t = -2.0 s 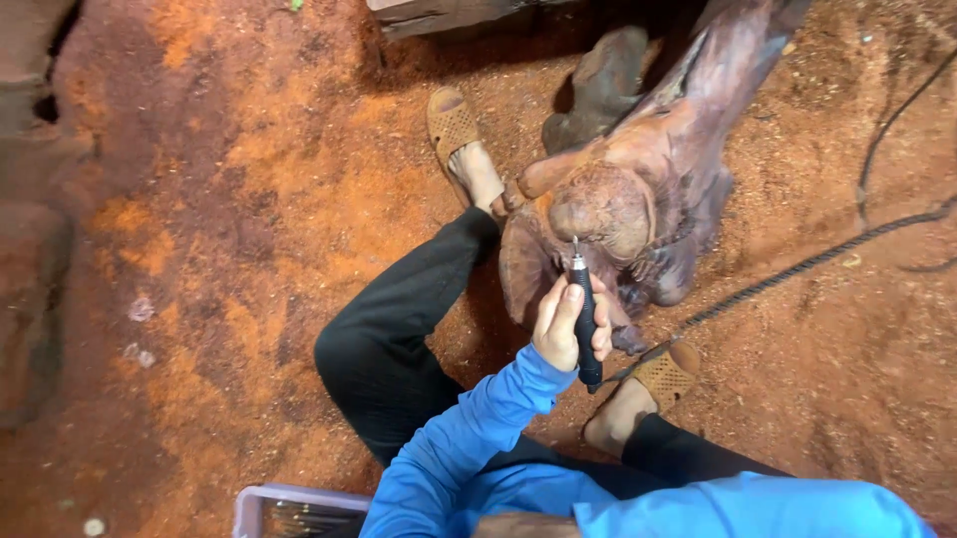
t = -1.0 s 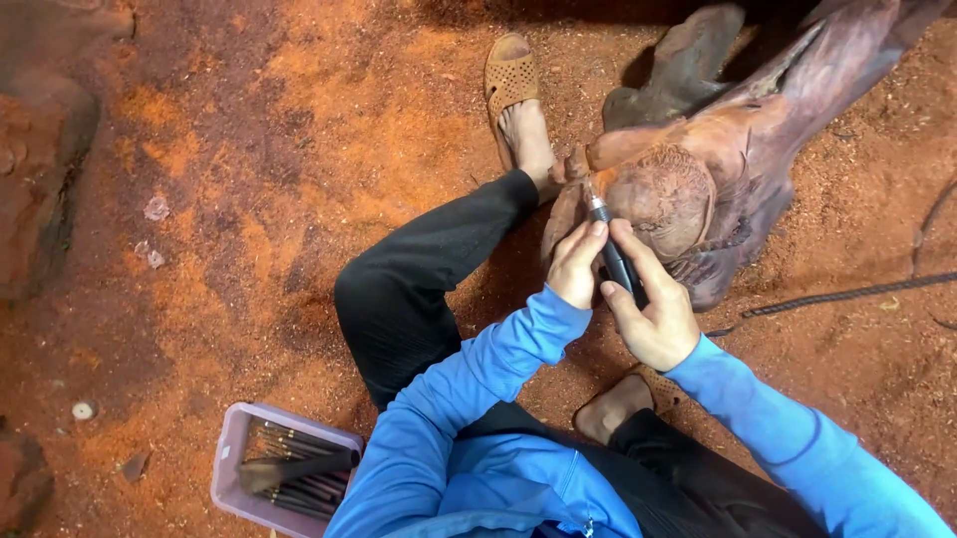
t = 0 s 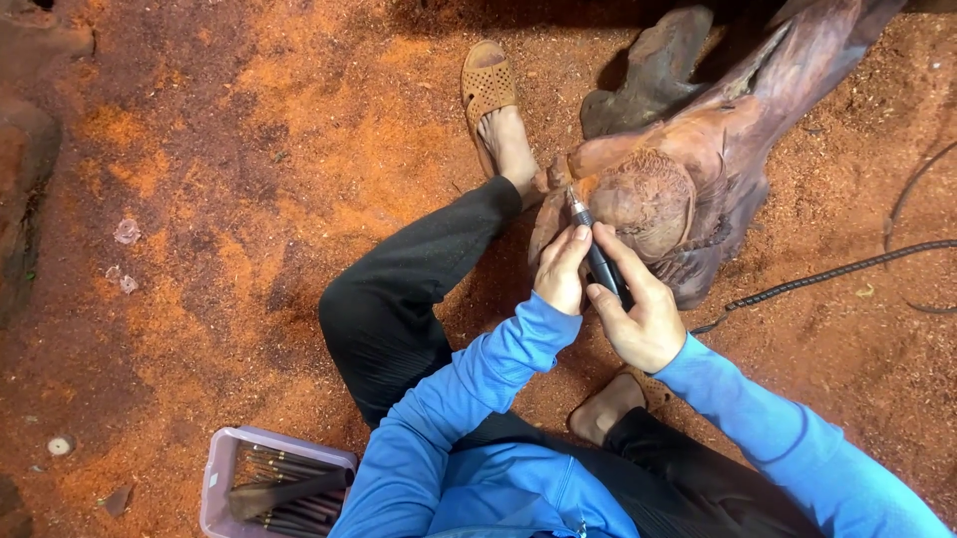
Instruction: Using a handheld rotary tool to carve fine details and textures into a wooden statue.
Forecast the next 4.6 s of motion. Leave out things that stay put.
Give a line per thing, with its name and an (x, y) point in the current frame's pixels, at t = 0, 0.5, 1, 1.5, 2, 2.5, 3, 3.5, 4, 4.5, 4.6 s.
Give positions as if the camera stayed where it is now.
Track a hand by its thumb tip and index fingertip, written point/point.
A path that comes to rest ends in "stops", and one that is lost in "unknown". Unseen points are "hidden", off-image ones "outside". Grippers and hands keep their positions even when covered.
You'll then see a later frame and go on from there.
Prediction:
black handheld rotary carving tool: (603, 269) (604, 273) (602, 274) (603, 274) (605, 273) (607, 276) (605, 276) (608, 289) (604, 282) stops
left hand: (599, 218)/(594, 210) (600, 222)/(603, 211) (587, 232)/(608, 222) (604, 219)/(602, 212) (606, 220)/(604, 214) (594, 231)/(608, 220) (590, 237)/(613, 224) (585, 234)/(611, 215) stops

